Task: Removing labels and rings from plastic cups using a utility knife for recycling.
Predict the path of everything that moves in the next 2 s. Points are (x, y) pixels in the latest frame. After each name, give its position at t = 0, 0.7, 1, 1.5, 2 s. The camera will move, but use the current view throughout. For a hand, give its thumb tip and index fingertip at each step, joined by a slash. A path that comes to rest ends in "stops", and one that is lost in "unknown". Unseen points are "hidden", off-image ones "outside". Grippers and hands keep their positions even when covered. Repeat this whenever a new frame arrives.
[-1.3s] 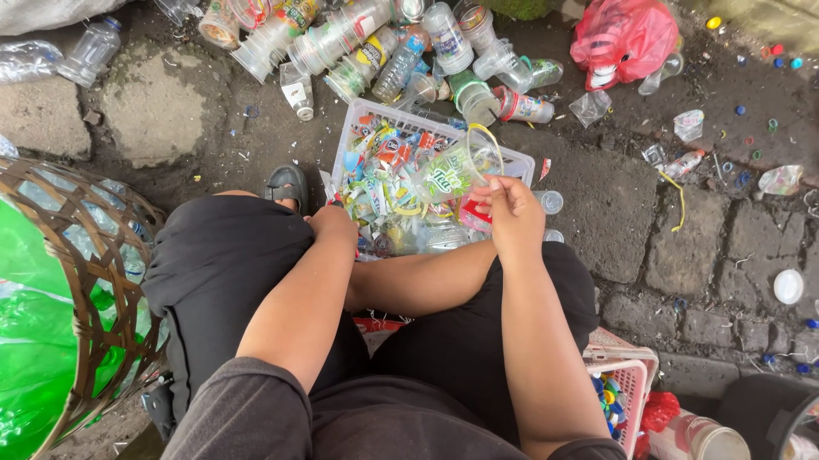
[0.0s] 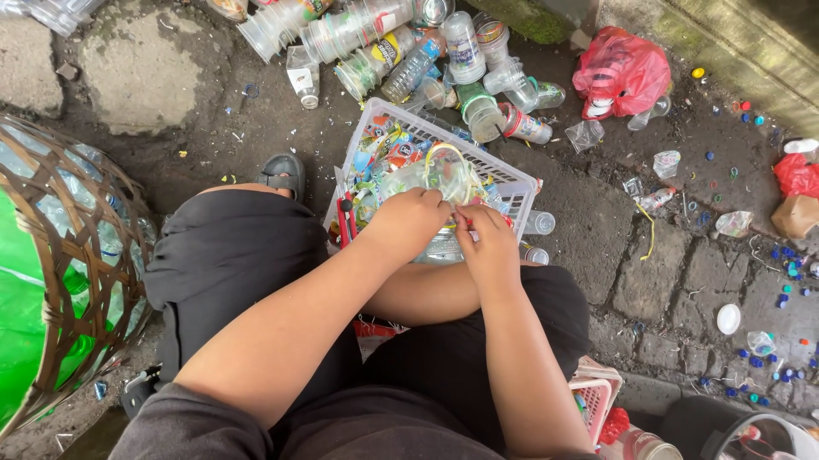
right hand: (459, 217)/(456, 208) (459, 214)/(457, 206) (453, 215)/(459, 209) (459, 212)/(464, 217) (485, 200)/(484, 197)

